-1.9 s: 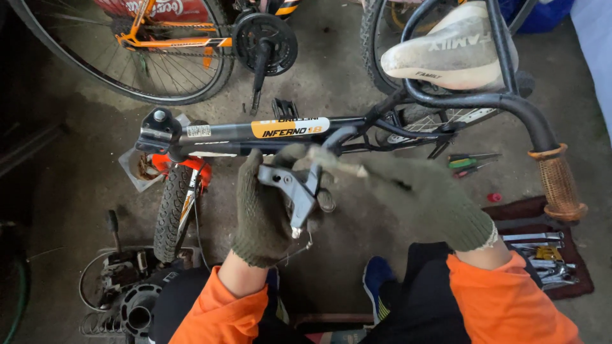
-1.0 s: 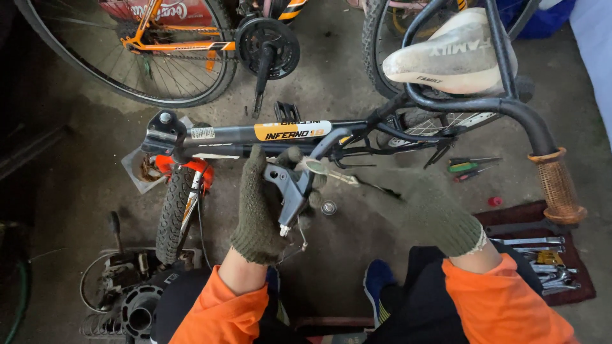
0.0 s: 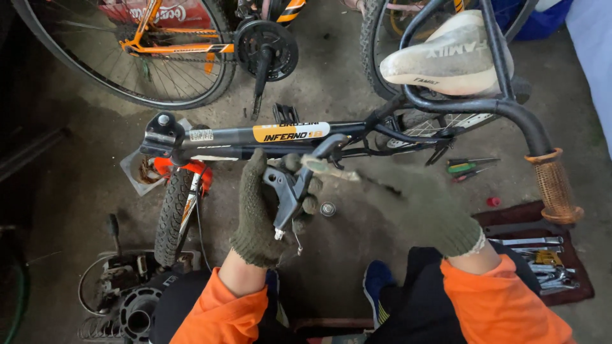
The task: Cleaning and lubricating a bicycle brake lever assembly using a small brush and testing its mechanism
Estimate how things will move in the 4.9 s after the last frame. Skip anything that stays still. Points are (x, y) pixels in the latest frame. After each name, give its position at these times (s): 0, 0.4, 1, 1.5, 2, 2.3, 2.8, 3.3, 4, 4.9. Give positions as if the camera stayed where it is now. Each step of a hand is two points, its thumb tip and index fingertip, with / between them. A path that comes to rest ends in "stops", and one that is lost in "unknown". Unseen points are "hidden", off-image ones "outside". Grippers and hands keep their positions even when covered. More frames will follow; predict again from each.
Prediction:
gray bicycle brake lever: (292, 193) (295, 194) (293, 195) (296, 196) (305, 191) (306, 194) (297, 197) (296, 204) (289, 190) (293, 175)
worn toothbrush: (350, 176) (348, 171) (346, 169) (354, 165) (368, 151) (417, 120) (359, 171) (364, 178) (339, 179) (329, 182)
left hand: (252, 157)/(295, 155) (253, 155)/(295, 151) (252, 158)/(287, 151) (273, 153)/(297, 159) (283, 167)/(298, 147) (284, 171)/(299, 152) (280, 169)/(293, 149) (277, 172)/(294, 152) (275, 156)/(294, 148) (264, 160)/(274, 138)
right hand: (363, 185)/(360, 170) (362, 186)/(357, 164) (358, 188)/(352, 168) (364, 178)/(362, 158) (373, 169)/(374, 148) (411, 144)/(408, 119) (375, 188)/(356, 170) (387, 189)/(358, 185) (358, 190)/(352, 178) (346, 205)/(337, 185)

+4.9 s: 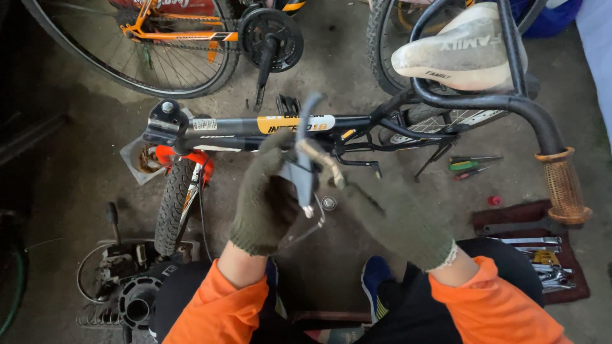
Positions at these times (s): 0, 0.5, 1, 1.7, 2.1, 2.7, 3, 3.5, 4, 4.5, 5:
gray bicycle brake lever: (301, 169) (290, 158) (270, 145) (304, 162) (281, 157) (270, 148) (289, 159) (292, 165) (323, 163) (314, 157) (312, 158)
worn toothbrush: (338, 178) (326, 184) (314, 193) (328, 176) (318, 187) (309, 200) (320, 188) (318, 190) (338, 167) (344, 181) (338, 183)
left hand: (273, 153)/(283, 131) (271, 147)/(269, 130) (250, 142)/(248, 122) (278, 156)/(276, 136) (263, 155)/(259, 132) (248, 142)/(256, 129) (264, 147)/(268, 129) (285, 143)/(276, 132) (314, 155)/(309, 139) (295, 151)/(290, 145) (298, 150)/(289, 145)
right hand: (354, 201)/(345, 181) (337, 210)/(326, 204) (321, 225)/(303, 225) (319, 231)/(307, 213) (320, 228)/(307, 218) (316, 229)/(305, 227) (319, 219)/(311, 222) (322, 220)/(318, 205) (339, 207)/(328, 197) (326, 210)/(339, 218) (324, 209)/(339, 218)

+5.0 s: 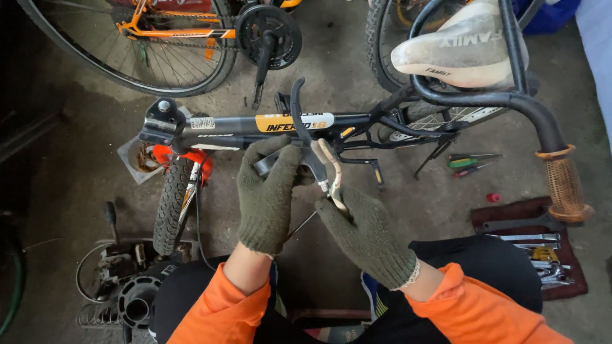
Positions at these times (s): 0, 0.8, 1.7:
gray bicycle brake lever: (309, 156) (306, 153) (273, 135)
worn toothbrush: (336, 182) (329, 183) (322, 182)
left hand: (294, 148)/(285, 144) (299, 143)/(290, 144) (253, 151)/(270, 125)
right hand: (321, 207)/(336, 217) (318, 208)/(339, 222) (328, 205)/(323, 192)

